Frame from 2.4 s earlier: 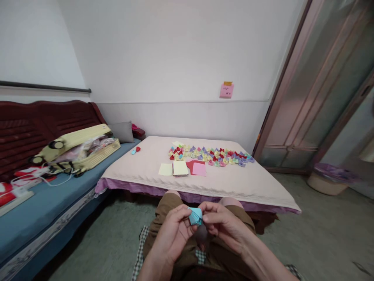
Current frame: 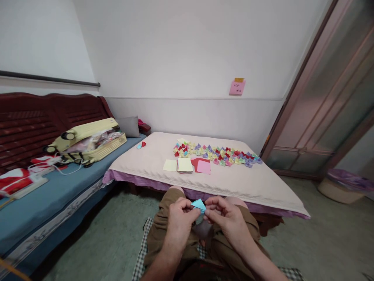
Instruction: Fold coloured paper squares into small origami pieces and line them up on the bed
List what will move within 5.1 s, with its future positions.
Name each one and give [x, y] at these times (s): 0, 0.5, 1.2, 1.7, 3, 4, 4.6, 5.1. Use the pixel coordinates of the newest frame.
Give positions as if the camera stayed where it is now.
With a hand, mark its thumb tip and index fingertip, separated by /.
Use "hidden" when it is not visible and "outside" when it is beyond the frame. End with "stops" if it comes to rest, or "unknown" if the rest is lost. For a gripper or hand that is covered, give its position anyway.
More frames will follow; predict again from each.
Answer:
light blue origami piece: [199, 208] [198, 205] [196, 204] [200, 203] [205, 209] [203, 211] [200, 206] [206, 197]
left hand: [198, 210]/[198, 213] [195, 206]/[198, 212] [195, 208]/[201, 205] [195, 207]/[204, 203] [201, 207]/[200, 215] [198, 210]/[200, 215] [196, 210]/[199, 213] [192, 201]/[193, 204]
right hand: [203, 210]/[206, 206] [204, 207]/[203, 208] [205, 214]/[197, 199] [206, 209]/[200, 205] [209, 206]/[207, 197] [207, 207]/[204, 199] [203, 210]/[204, 215] [211, 198]/[210, 202]

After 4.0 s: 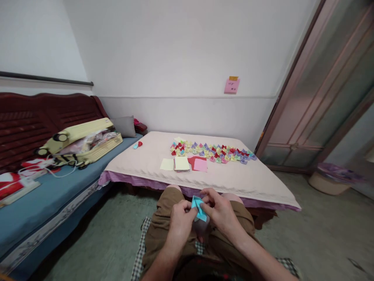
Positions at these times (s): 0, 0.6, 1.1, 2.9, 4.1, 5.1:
light blue origami piece: [199, 208] [196, 204] [203, 195] hidden hidden hidden
pink paper square: [200, 165] [200, 165] [200, 165] [200, 165] [202, 164] [184, 161]
red paper square: [192, 162] [192, 162] [192, 162] [192, 162] [194, 162] [175, 157]
left hand: [195, 208]/[197, 213] [193, 208]/[195, 211] [189, 199]/[190, 203] [188, 194]/[188, 191] [186, 190]/[184, 189] [185, 190]/[184, 189]
right hand: [204, 205]/[200, 197] [199, 208]/[201, 213] [208, 195]/[207, 200] [231, 181]/[230, 176] [202, 169]/[203, 167] [180, 168]/[180, 165]

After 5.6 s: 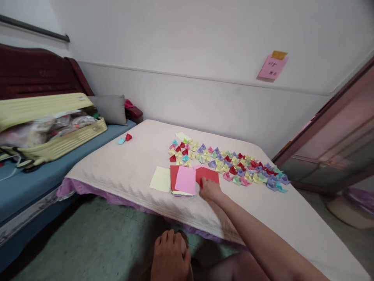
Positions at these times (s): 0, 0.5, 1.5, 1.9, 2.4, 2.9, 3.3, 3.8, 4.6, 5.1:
red paper square: [207, 176] [210, 178] outside hidden hidden hidden hidden hidden hidden hidden
left hand: [184, 245]/[182, 236] [184, 247]/[183, 241] outside unknown
right hand: [203, 186]/[204, 182] [210, 192]/[211, 187] outside unknown

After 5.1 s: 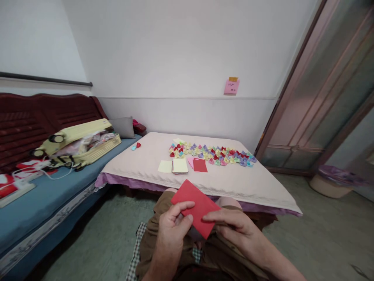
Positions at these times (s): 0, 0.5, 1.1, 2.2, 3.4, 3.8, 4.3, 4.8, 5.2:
red paper square: [196, 208] [195, 201] [194, 202] [196, 204] [205, 207] [203, 208] [200, 207] [202, 209] [201, 214]
left hand: [192, 214]/[192, 204] [190, 213]/[192, 203] [198, 216]/[194, 205] [191, 207]/[191, 210] [195, 223]/[201, 222] [194, 221]/[198, 220] [199, 216]/[181, 194] [201, 217]/[185, 196] [204, 219]/[200, 212]
right hand: [216, 227]/[203, 220] [208, 214]/[208, 217] [205, 207]/[213, 216] [205, 218]/[206, 203] [210, 217]/[217, 223] [205, 213]/[215, 220] [206, 214]/[214, 221] [211, 207]/[214, 197] [210, 216]/[209, 201]

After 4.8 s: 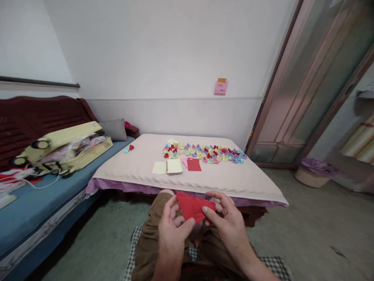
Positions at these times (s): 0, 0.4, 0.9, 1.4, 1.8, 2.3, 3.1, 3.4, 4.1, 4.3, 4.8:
red paper square: [195, 208] [194, 213] [194, 215] [193, 217] [193, 217] [192, 217] [188, 216] [192, 216] [191, 216] [192, 216] [196, 219]
left hand: [194, 216]/[178, 197] [197, 217]/[193, 211] [192, 214]/[191, 209] [196, 217]/[190, 212] [194, 220]/[187, 211] [193, 221]/[187, 210] [193, 219]/[185, 208] [193, 219]/[185, 209] [194, 219]/[185, 208] [195, 220]/[187, 209] [185, 217]/[182, 198]
right hand: [203, 205]/[207, 195] [203, 213]/[202, 199] [201, 216]/[199, 201] [198, 217]/[198, 200] [201, 218]/[198, 207] [202, 218]/[199, 211] [203, 218]/[195, 209] [204, 217]/[198, 207] [200, 217]/[205, 217] [200, 218]/[201, 213] [204, 216]/[204, 214]

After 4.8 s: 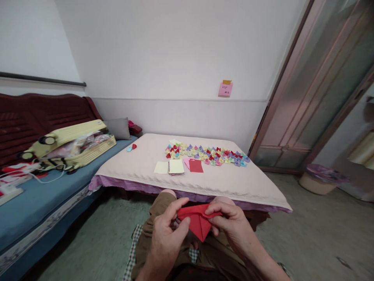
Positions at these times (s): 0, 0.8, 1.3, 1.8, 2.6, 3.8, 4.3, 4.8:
red paper square: [199, 219] [200, 215] [199, 213] [197, 213] [200, 227] [189, 214] [202, 223] [197, 226]
left hand: [188, 217]/[185, 198] [186, 219]/[192, 218] [187, 217]/[186, 210] [187, 214]/[191, 216] [197, 226]/[201, 231] [188, 213]/[181, 198] [190, 209]/[194, 205] [196, 214]/[192, 214]
right hand: [207, 217]/[207, 214] [211, 215]/[210, 216] [210, 211]/[208, 206] [212, 207]/[210, 212] [201, 221]/[201, 228] [209, 208]/[207, 221] [204, 216]/[200, 218] [197, 222]/[196, 221]

